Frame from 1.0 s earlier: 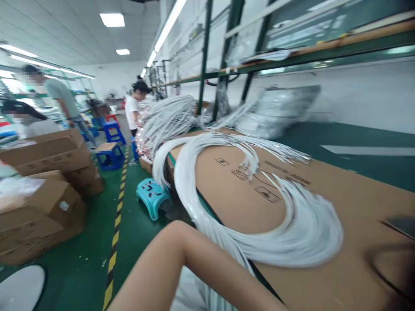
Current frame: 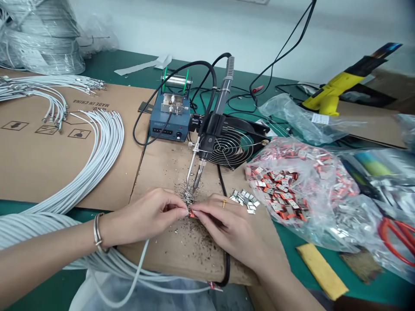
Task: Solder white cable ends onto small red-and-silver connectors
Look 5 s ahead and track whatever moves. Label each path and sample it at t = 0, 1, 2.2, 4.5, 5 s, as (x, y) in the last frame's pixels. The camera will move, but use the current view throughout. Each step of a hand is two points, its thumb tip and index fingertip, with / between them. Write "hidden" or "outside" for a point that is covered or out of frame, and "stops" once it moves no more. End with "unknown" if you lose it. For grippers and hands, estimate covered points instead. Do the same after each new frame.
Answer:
white cable: (139, 266) (145, 255) (147, 252) hidden hidden
red-and-silver connector: (193, 213) (196, 199) (197, 196) hidden hidden
left hand: (188, 210)/(191, 221) (187, 199)/(190, 208) (188, 197)/(189, 204) (86, 187)/(83, 181) (63, 173)/(72, 183)
right hand: (198, 211)/(188, 210) (195, 202)/(193, 198) (197, 198)/(196, 193) unknown

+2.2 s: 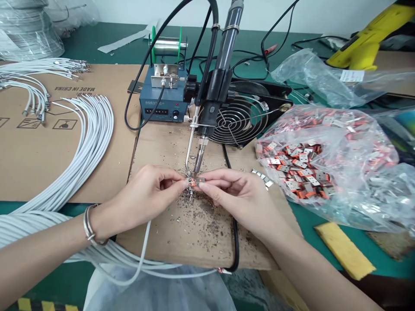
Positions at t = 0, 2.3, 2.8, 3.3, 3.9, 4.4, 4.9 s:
white cable: hidden hidden (31, 165) hidden outside outside outside
left hand: (187, 184)/(190, 191) (72, 183)/(70, 177) (33, 170)/(51, 180) unknown

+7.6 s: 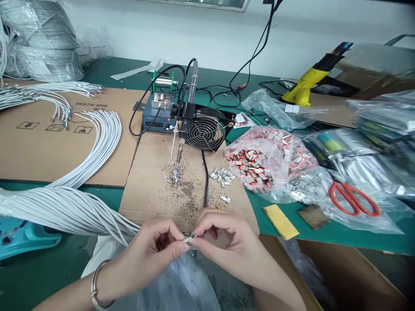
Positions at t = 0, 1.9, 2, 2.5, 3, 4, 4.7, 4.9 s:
white cable: (187, 241) (140, 217) (143, 213) (149, 198) (151, 195) stops
red-and-silver connector: hidden (243, 162) (222, 169) (179, 169) stops
left hand: (189, 243)/(179, 254) (165, 186)/(162, 189) (167, 178)/(164, 182) (174, 169)/(174, 175) stops
right hand: (190, 238)/(195, 246) (240, 165)/(243, 165) (222, 172)/(222, 171) (176, 169)/(178, 168) (177, 167)/(180, 168) (179, 167)/(180, 167) (175, 170)/(179, 170) (179, 168)/(178, 167)

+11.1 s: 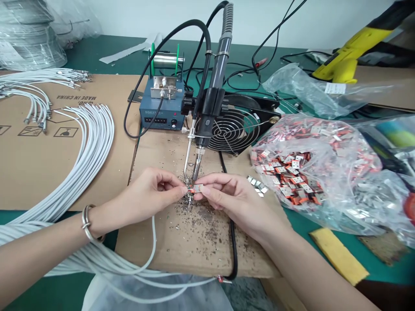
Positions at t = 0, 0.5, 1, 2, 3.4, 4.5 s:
red-and-silver connector: (197, 188) (197, 188) (197, 188) (193, 196) (196, 189) (196, 191)
left hand: (190, 190)/(189, 198) (189, 191)/(188, 199) (190, 190)/(189, 198) (189, 201)/(185, 207) (188, 192)/(184, 200) (190, 194)/(186, 202)

